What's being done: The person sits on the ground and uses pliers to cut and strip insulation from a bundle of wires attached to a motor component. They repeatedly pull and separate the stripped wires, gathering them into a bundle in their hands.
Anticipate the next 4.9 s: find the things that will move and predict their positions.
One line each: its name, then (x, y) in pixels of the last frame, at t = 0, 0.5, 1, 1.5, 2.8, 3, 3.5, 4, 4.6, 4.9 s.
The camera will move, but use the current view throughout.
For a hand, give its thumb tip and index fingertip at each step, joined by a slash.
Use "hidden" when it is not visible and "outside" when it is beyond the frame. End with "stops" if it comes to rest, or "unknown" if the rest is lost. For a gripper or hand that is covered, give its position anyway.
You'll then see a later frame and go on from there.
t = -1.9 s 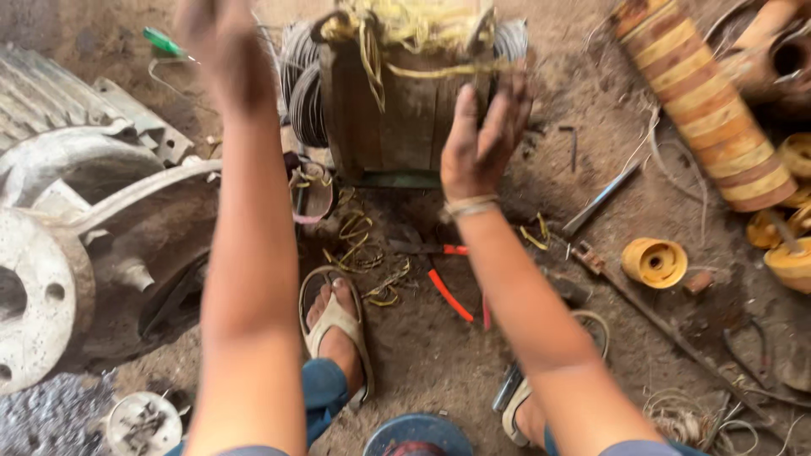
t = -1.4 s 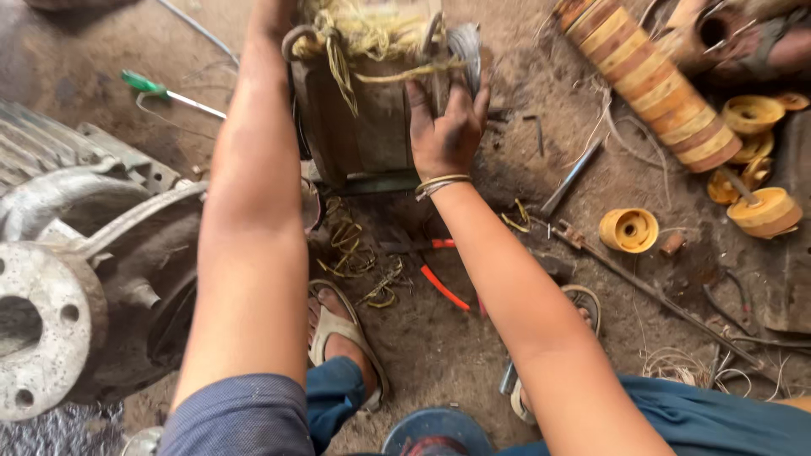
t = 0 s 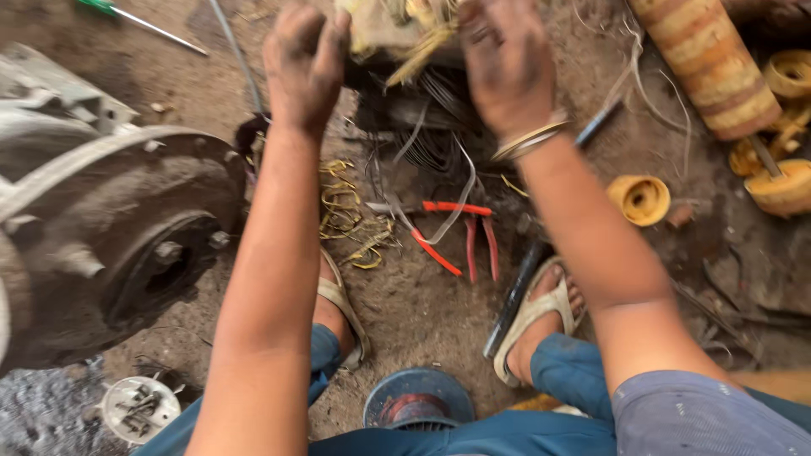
motor stator with grey wire windings: (405, 57) (414, 81) (459, 150) stops
pink-handled pliers: (479, 231) (479, 231) (479, 231) (479, 231) (630, 428) outside outside (562, 202) (564, 221) (591, 274)
bunch of grey wire strands: hidden hidden hidden hidden hidden hidden hidden (513, 213) (530, 322) (504, 438)
left hand: (337, 19)/(324, 39) (323, 44)/(328, 59) (383, 180)/(387, 179) (440, 231)/(435, 206) (511, 223)/(483, 196) (546, 240)/(525, 194) (522, 189)/(515, 165) (517, 257)/(511, 238) (541, 368)/(537, 365) outside

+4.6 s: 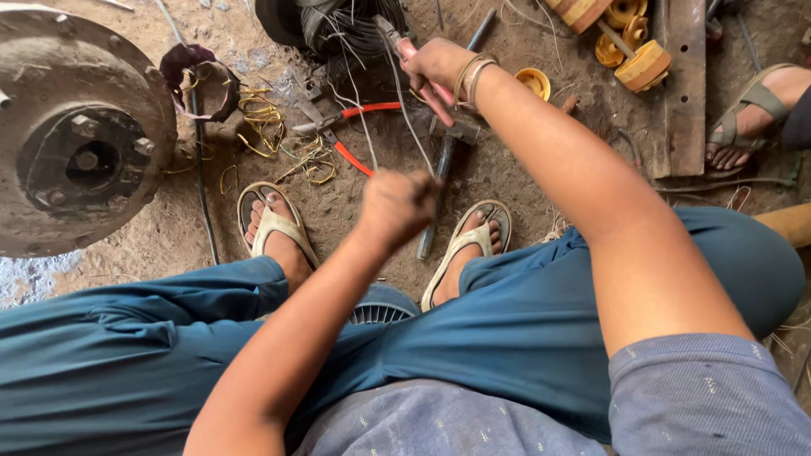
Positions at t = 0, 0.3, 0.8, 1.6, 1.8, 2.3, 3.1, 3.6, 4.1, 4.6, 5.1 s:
pink-handled pliers: (413, 61) (444, 98) (464, 123) (417, 172) (427, 168) (422, 84) (435, 154) (420, 168) (405, 187) stops
bunch of grey wire strands: (403, 146) (395, 245) (88, 401) hidden hidden hidden (312, 89) (329, 83) (240, 52) outside (249, 87)
left hand: (423, 190)/(422, 193) (448, 298)/(447, 292) (241, 417)/(200, 435) (340, 151)/(336, 158) (243, 83)/(241, 89) (370, 114)/(384, 129) (385, 49)/(373, 40) (385, 68)/(374, 44) (307, 44)/(319, 33) outside outside
right hand: (410, 77)/(418, 90) (450, 117)/(453, 124) (467, 139)/(492, 145) (424, 174)/(441, 173) (434, 170)/(450, 167) (440, 119)/(442, 116) (453, 177)/(458, 172) (426, 178)/(441, 182) (379, 53)/(375, 53) (363, 43)/(360, 45) (351, 61)/(363, 55)

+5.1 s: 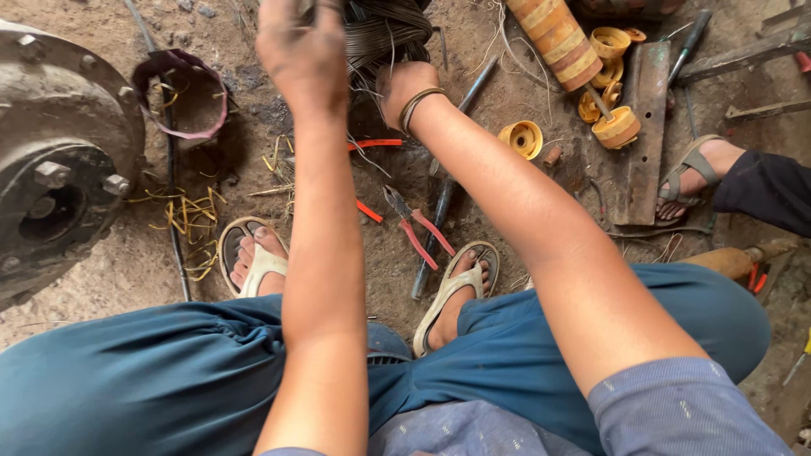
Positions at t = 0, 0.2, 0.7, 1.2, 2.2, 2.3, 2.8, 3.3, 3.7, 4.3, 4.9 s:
bunch of grey wire strands: (356, 145) (400, 176) (477, 229) (536, 183) (262, 345) (282, 324) (300, 291) (340, 266) (468, 290) (359, 311) (346, 289)
left hand: outside (347, 4)/outside (383, 52)/(393, 45) (510, 196)/(522, 216) (286, 337)/(264, 372) (299, 329)/(273, 358) (334, 318)/(312, 336) (344, 278)/(361, 290) (455, 301)/(470, 300) (368, 331)/(376, 357) (360, 331)/(372, 340)
right hand: (392, 98)/(403, 93) (402, 105)/(412, 103) (552, 309)/(558, 301) (502, 280)/(508, 277) (397, 93)/(397, 92) (395, 88)/(396, 87) (404, 88)/(406, 86) (448, 153)/(448, 150) (498, 403)/(503, 377) (470, 159)/(468, 153) (411, 112)/(415, 102)

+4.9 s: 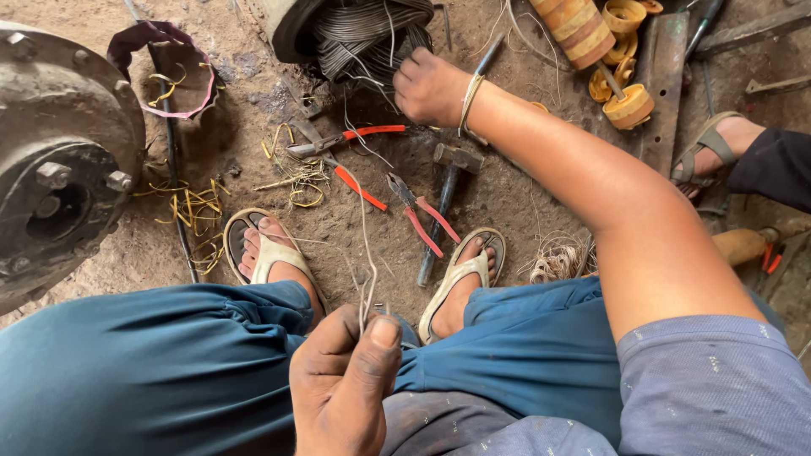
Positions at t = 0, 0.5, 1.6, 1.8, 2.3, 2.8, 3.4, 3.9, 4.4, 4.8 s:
bunch of grey wire strands: (366, 289) (392, 295) (385, 289) (392, 287) (414, 298) (473, 324) (385, 288) (380, 290) (448, 317) (453, 315)
left hand: (383, 331)/(394, 339) (409, 333)/(415, 353) (411, 326)/(409, 341) (403, 315)/(410, 340) (423, 328)/(438, 331) (472, 363)/(489, 322) (389, 320)/(410, 321) (397, 312)/(403, 296) (475, 361)/(475, 335) (480, 350)/(475, 323)
right hand: (417, 103)/(421, 92) (397, 94)/(401, 84) (375, 99)/(394, 96) (400, 116)/(398, 108) (577, 358)/(568, 339) (522, 390)/(494, 340) (420, 123)/(408, 97) (429, 138)/(432, 140) (558, 342)/(531, 312) (510, 393)/(479, 339)

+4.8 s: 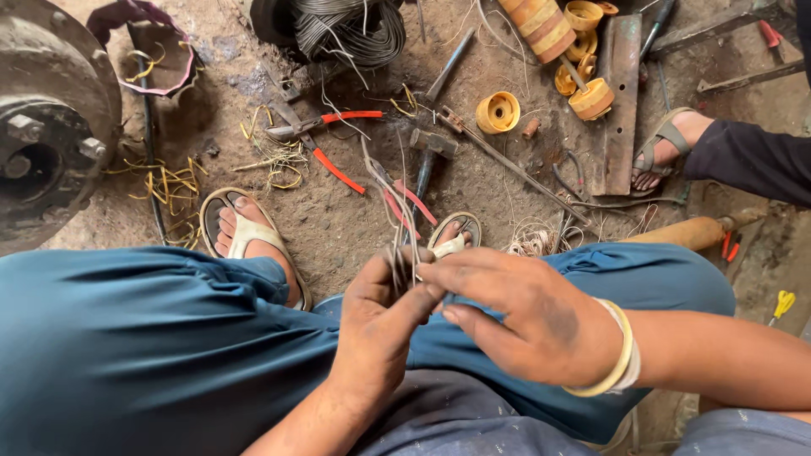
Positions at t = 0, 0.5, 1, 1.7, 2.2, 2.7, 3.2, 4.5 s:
bunch of grey wire strands: (403, 247) (377, 219) (374, 211) (351, 219) (404, 266) (401, 260) (410, 254) (393, 243)
left hand: (431, 284)/(429, 263) (397, 247)/(409, 246) (400, 250)/(410, 243) (379, 257)/(391, 254) (440, 301)/(430, 239) (431, 298)/(442, 251) (429, 291)/(441, 241) (428, 275)/(438, 276)
right hand: (455, 314)/(423, 260) (404, 83)/(394, 72) (367, 68)/(371, 62) (520, 255)/(505, 234) (460, 346)/(433, 268) (458, 302)/(444, 237) (453, 310)/(440, 228) (399, 92)/(385, 72)

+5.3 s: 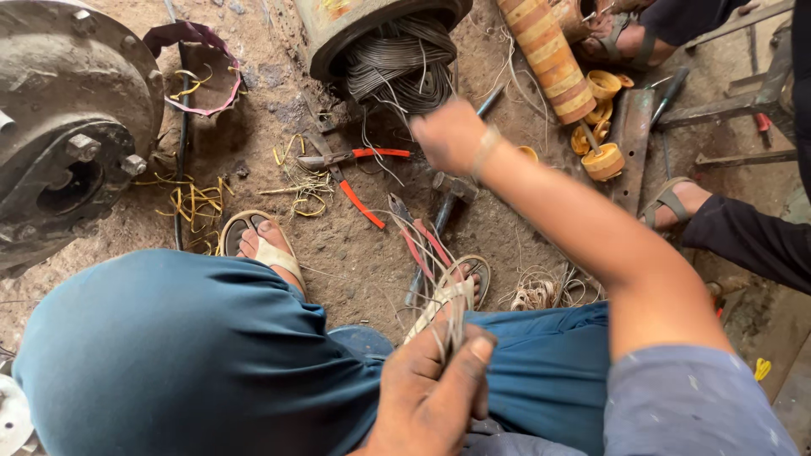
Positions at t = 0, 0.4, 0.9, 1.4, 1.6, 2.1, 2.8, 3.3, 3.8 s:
bunch of grey wire strands: (454, 304) (488, 314) (498, 319) (463, 299) (455, 299) (466, 302) (436, 309) (439, 312) (431, 311)
left hand: (477, 345)/(486, 345) (519, 348)/(511, 332) (504, 345)/(521, 326) (492, 332)/(496, 326) (484, 337)/(487, 337) (497, 349)/(501, 348) (466, 332)/(478, 300) (469, 336)/(480, 310) (461, 334)/(473, 306)
right hand: (434, 144)/(434, 141) (570, 348)/(534, 316) (549, 360)/(553, 318) (442, 122)/(426, 103) (443, 131)/(438, 122) (423, 116)/(424, 115) (422, 135)/(427, 139) (417, 134)/(427, 135) (414, 134)/(426, 134)

